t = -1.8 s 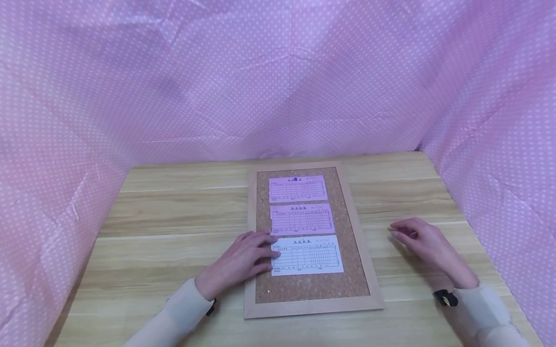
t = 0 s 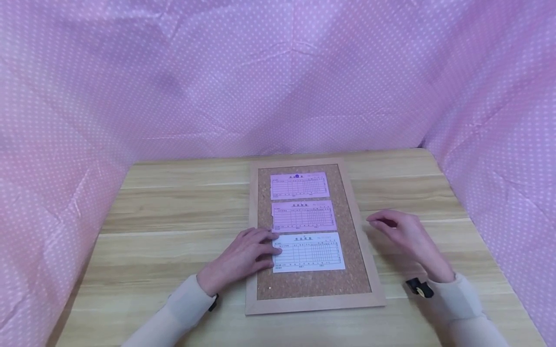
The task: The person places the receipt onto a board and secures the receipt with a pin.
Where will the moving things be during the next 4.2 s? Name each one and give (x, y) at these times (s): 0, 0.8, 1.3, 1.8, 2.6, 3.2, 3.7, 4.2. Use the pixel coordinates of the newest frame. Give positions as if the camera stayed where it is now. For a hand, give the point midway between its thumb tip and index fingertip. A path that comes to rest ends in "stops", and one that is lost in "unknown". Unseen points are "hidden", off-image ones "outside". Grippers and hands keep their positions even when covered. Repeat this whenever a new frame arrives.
small push pin: (368, 223) (345, 224) (322, 231) (309, 232) (302, 234) (302, 237) (301, 236) hidden
right hand: (371, 223) (347, 225) (324, 234) (310, 235) (303, 236) stops

